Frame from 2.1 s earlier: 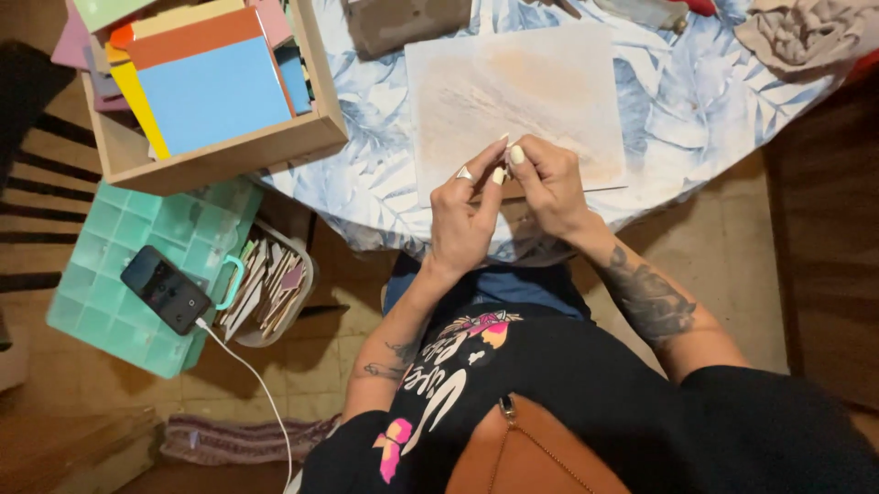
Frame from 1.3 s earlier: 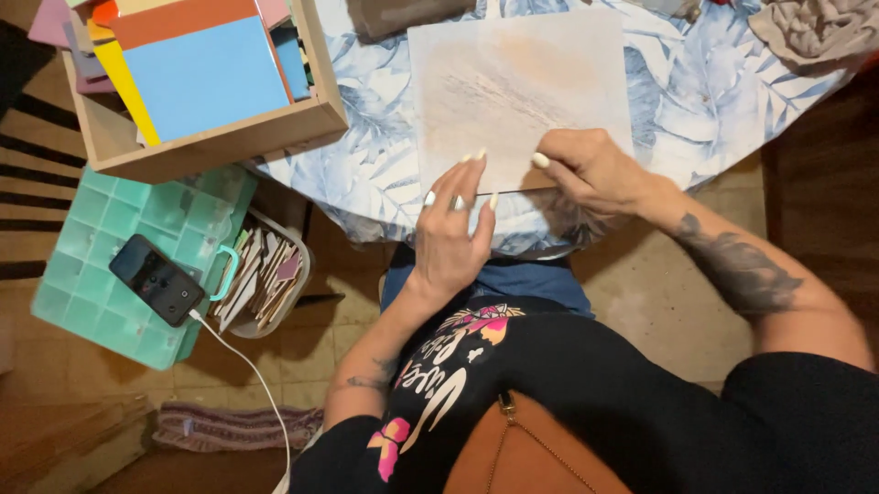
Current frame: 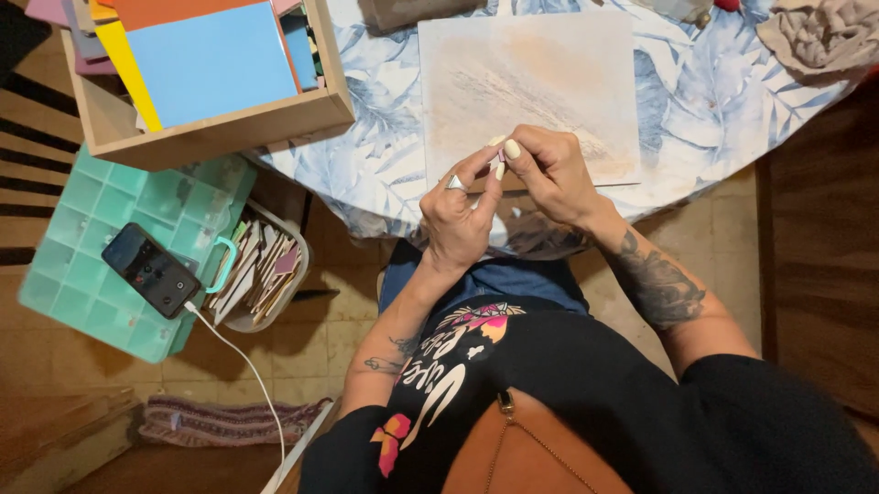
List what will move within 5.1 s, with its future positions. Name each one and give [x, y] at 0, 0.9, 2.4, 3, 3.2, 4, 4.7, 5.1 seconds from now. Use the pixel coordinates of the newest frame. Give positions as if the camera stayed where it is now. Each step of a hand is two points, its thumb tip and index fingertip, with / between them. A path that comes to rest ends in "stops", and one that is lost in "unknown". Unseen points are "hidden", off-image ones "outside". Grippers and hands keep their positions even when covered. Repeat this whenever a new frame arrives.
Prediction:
left hand: [498, 169]/[495, 146] [525, 244]/[511, 192] [531, 242]/[505, 194] [514, 179]/[512, 142] [511, 176]/[514, 142] [524, 238]/[498, 190] stops
right hand: [506, 139]/[510, 171] [461, 157]/[474, 157] [576, 175]/[582, 169] [525, 148]/[526, 175] [522, 147]/[523, 174] [469, 171]/[484, 167] [520, 166]/[538, 166] [446, 167]/[459, 164]

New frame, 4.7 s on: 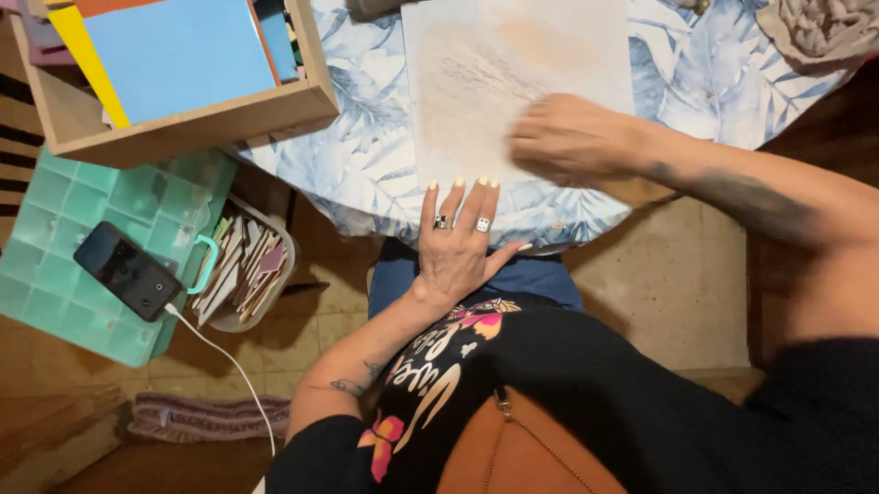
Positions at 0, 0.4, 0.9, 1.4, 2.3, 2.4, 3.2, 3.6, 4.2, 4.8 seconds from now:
small lilac mosaic tile: hidden hidden hidden [509, 162] [512, 166] [511, 166] [507, 171] [496, 146] hidden hidden
left hand: [527, 237]/[493, 187] [522, 237]/[488, 188] [515, 216]/[499, 173] [506, 179]/[508, 150] [505, 183]/[511, 154] [507, 181]/[513, 155] [502, 188]/[506, 158] [490, 161]/[496, 129] [440, 83]/[447, 47] [436, 77]/[441, 36]
right hand: [516, 163]/[535, 162] [439, 164]/[453, 160] [592, 161]/[592, 162] [514, 152]/[505, 178] [523, 160]/[505, 188] [523, 162]/[507, 188] [514, 164]/[501, 187] [501, 135]/[502, 157] outside outside

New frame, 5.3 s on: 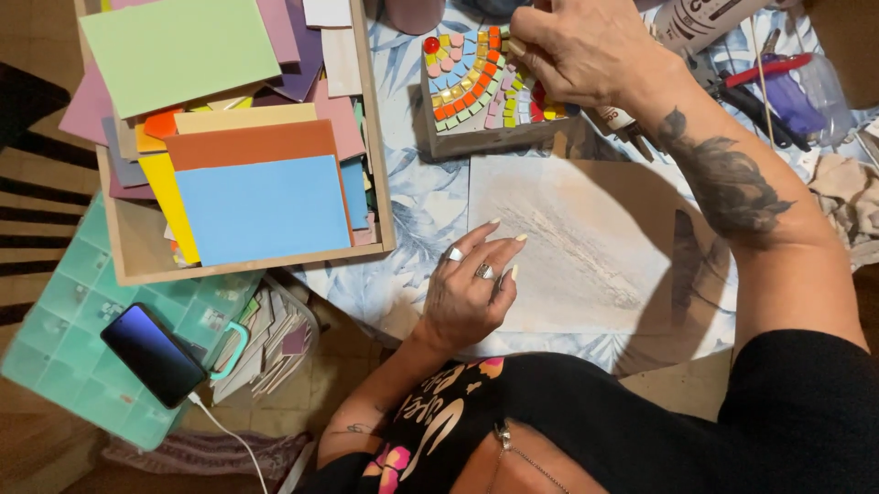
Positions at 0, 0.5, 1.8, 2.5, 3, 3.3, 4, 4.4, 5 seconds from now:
small lilac mosaic tile: hidden hidden hidden [565, 323] [571, 330] [573, 335] [573, 339] hidden hidden
left hand: [506, 268]/[519, 240] [503, 267]/[518, 238] [505, 266]/[520, 242] [556, 334]/[572, 320] [570, 351]/[580, 338] [572, 353]/[579, 332] [571, 357]/[580, 338] [562, 391]/[556, 349] [562, 390]/[548, 342]
right hand: [514, 47]/[540, 40] [543, 22]/[541, 32] unknown

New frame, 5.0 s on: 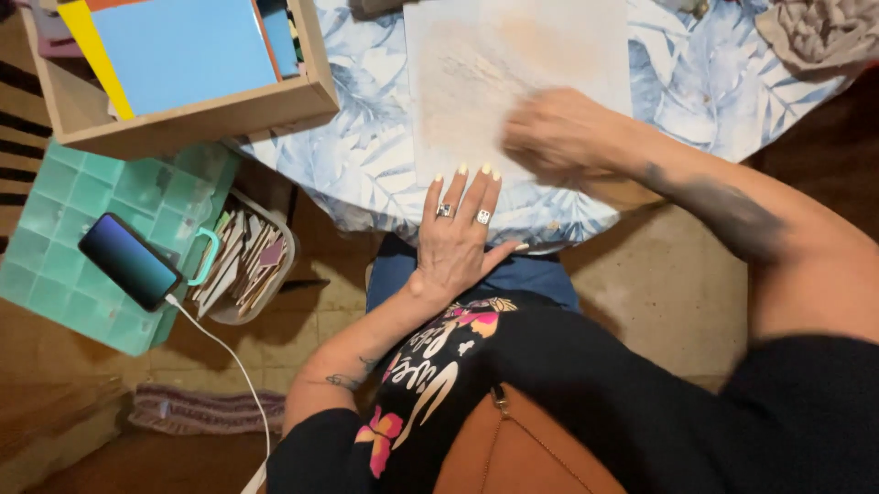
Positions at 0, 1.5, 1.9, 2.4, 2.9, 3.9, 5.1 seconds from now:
left hand: [522, 237]/[497, 176] [523, 243]/[492, 176] [520, 240]/[492, 177] [517, 239]/[489, 178] [518, 241]/[488, 178] [522, 242]/[491, 178] [516, 211]/[506, 175]
right hand: [511, 144]/[532, 154] [549, 159]/[558, 159] [526, 158]/[537, 157] [449, 146]/[466, 146] [453, 153]/[463, 150] [619, 169]/[629, 162] [538, 166]/[544, 166]

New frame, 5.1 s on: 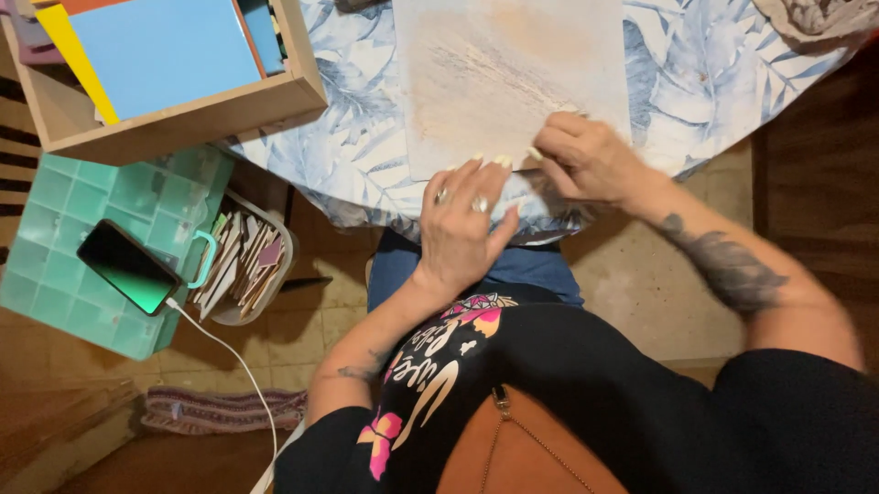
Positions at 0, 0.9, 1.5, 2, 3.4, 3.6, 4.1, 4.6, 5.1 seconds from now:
left hand: [516, 201]/[504, 165] [518, 234]/[486, 173] [516, 235]/[486, 175] [516, 235]/[483, 174] [517, 232]/[482, 174] [513, 230]/[479, 173] [506, 199]/[495, 155] [516, 184]/[516, 146] [518, 227]/[486, 173]
right hand: [537, 155]/[543, 155] [543, 157]/[562, 158] [558, 157]/[559, 153] [564, 162]/[577, 162] [523, 156]/[535, 156] [424, 153]/[444, 151] [578, 126]/[573, 144] [531, 144]/[529, 161] [472, 153]/[483, 155]

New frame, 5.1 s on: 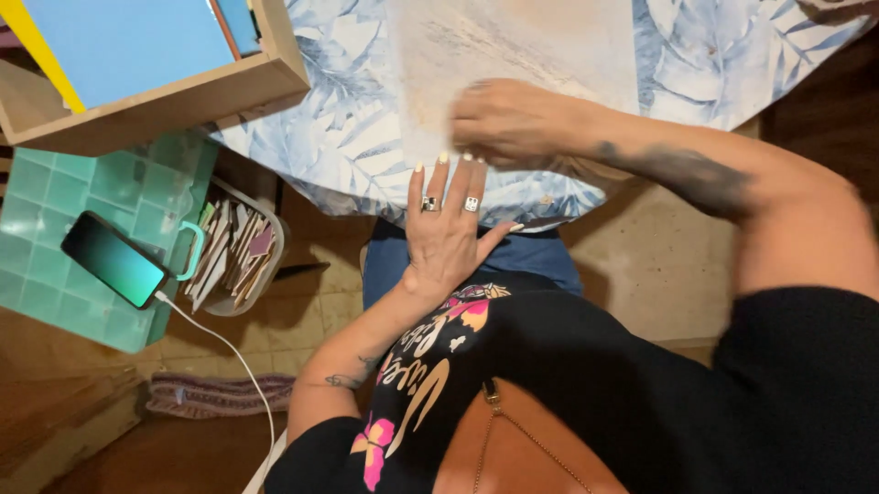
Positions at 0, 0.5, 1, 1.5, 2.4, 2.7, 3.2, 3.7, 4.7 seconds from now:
left hand: [513, 217]/[479, 162] [513, 218]/[475, 160] [510, 218]/[475, 162] [496, 175]/[502, 129] [499, 213]/[471, 159] [504, 217]/[469, 162] [505, 220]/[471, 161] [499, 209]/[469, 159] [482, 166]/[489, 136]
right hand: [464, 141]/[476, 142] [523, 143]/[536, 144] [592, 139]/[605, 139] [522, 136]/[518, 159] [537, 147]/[552, 143] [429, 141]/[444, 136] [451, 138]/[473, 137] [619, 132]/[613, 125] [503, 131]/[503, 154]

